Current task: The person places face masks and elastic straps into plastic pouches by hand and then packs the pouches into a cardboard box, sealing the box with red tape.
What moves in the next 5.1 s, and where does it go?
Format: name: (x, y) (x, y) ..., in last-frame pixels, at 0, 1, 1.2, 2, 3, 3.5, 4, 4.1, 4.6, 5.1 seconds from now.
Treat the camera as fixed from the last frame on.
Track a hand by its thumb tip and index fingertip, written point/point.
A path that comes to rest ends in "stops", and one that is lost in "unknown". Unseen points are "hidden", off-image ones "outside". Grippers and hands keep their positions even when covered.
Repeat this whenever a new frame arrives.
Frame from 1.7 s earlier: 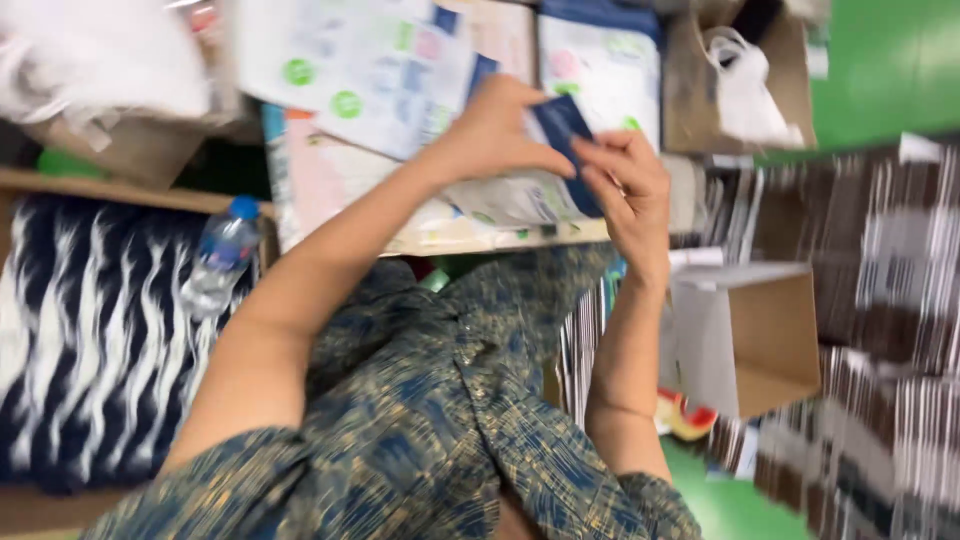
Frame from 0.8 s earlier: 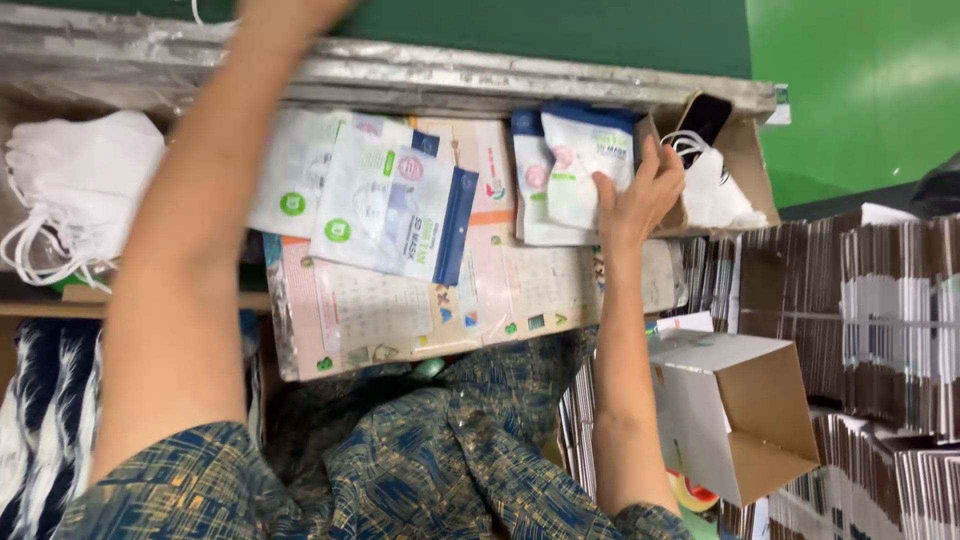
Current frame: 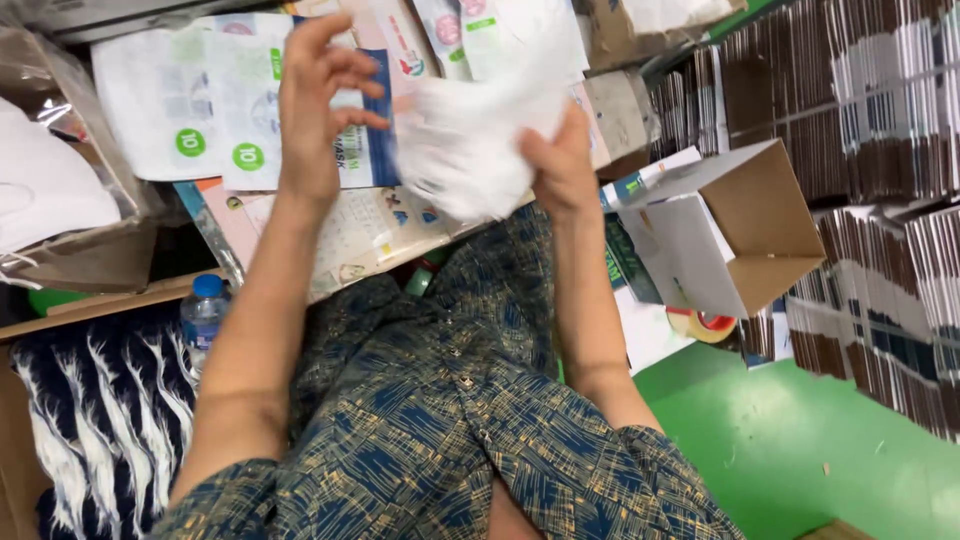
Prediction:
white and blue mask pouch: (518, 30) (518, 30) (518, 30) (518, 30) (518, 30) (518, 30) hidden hidden hidden (538, 109)
white and blue mask pouch: (270, 120) (270, 120) (270, 120) (402, 168) (423, 213) (469, 148) (516, 32) (530, 22) (512, 45) (517, 130)
white and blue mask pouch: (447, 37) (447, 37) (447, 37) (447, 37) (447, 37) (447, 37) (447, 37) (447, 37) (521, 60) (584, 78)
bunch of white face masks: (480, 138) (479, 217) (484, 162) (457, 143) hidden hidden hidden hidden hidden hidden
left hand: (361, 94)/(374, 55) (472, 228)/(481, 208) (471, 181)/(466, 153) (397, 125)/(390, 100) (457, 196)/(451, 175) (506, 112)/(494, 105) outside outside (531, 49)/(484, 9) (524, 158)/(520, 34)
right hand: (503, 133)/(501, 78) (454, 213)/(477, 136) (461, 196)/(475, 147) (443, 162)/(454, 130) (481, 206)/(473, 185) (526, 120)/(544, 110) unknown

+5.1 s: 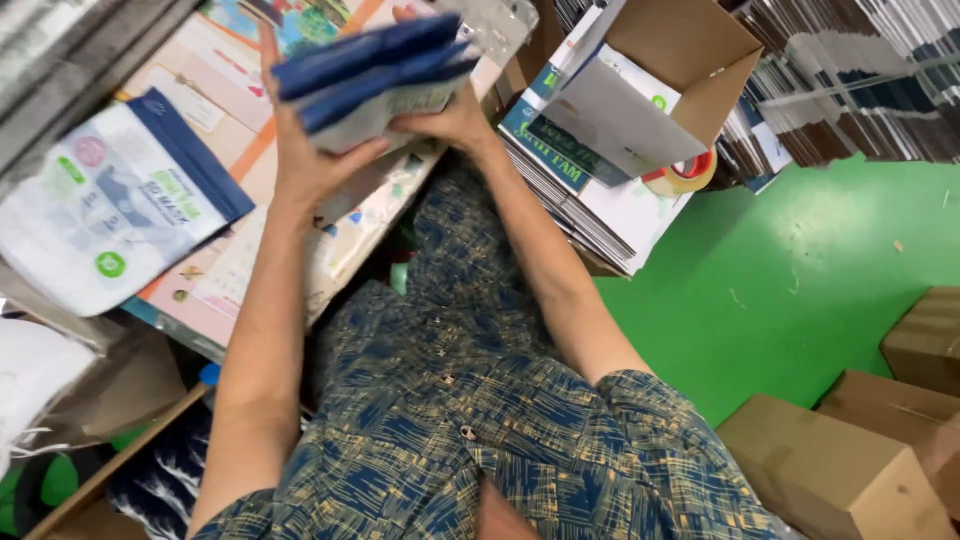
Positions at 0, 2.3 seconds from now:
white cardboard mask box: (653, 83) (566, 177)
left hand: (390, 157)/(286, 48) (563, 181)/(518, 99)
right hand: (399, 138)/(406, 56) (635, 126)/(646, 138)

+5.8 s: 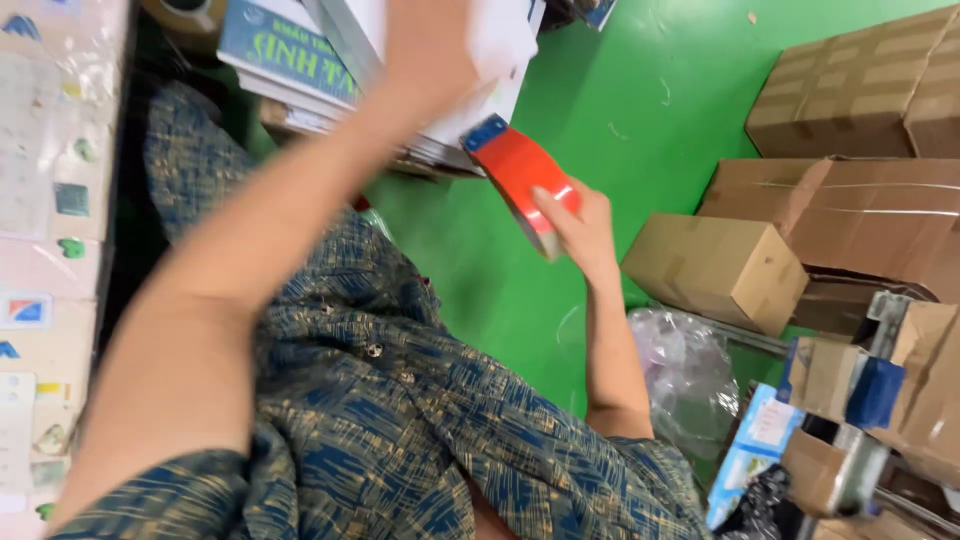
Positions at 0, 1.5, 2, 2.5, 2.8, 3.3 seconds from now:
red tape dispenser: (525, 183) (571, 181) (509, 105) (561, 159) (561, 159) hidden
folding printed cardboard mask box: (293, 57) (407, 120) (444, 133) (504, 153) (519, 161) (543, 124)
left hand: (520, 101)/outside (364, 130)/(405, 88) unknown
right hand: (537, 192)/(540, 185) (561, 196)/(576, 184) (469, 132)/(498, 94) (453, 169)/(494, 82) (512, 192)/(513, 106) (611, 102)/(638, 64)

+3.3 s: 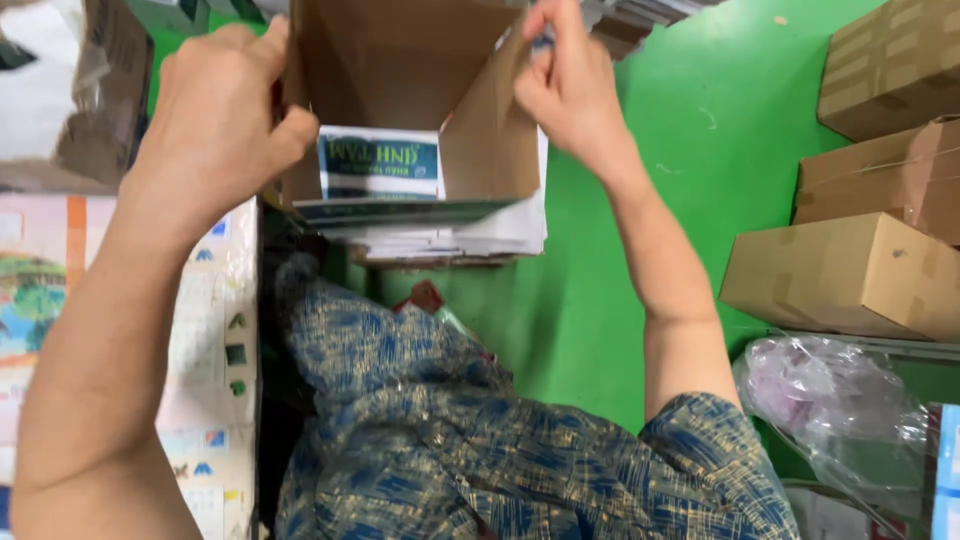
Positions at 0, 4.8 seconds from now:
folding printed cardboard mask box: (413, 112) (364, 92)
left hand: (308, 110)/(284, 66) (282, 93)/(289, 42)
right hand: (526, 79)/(532, 38) (466, 61)/(496, 74)

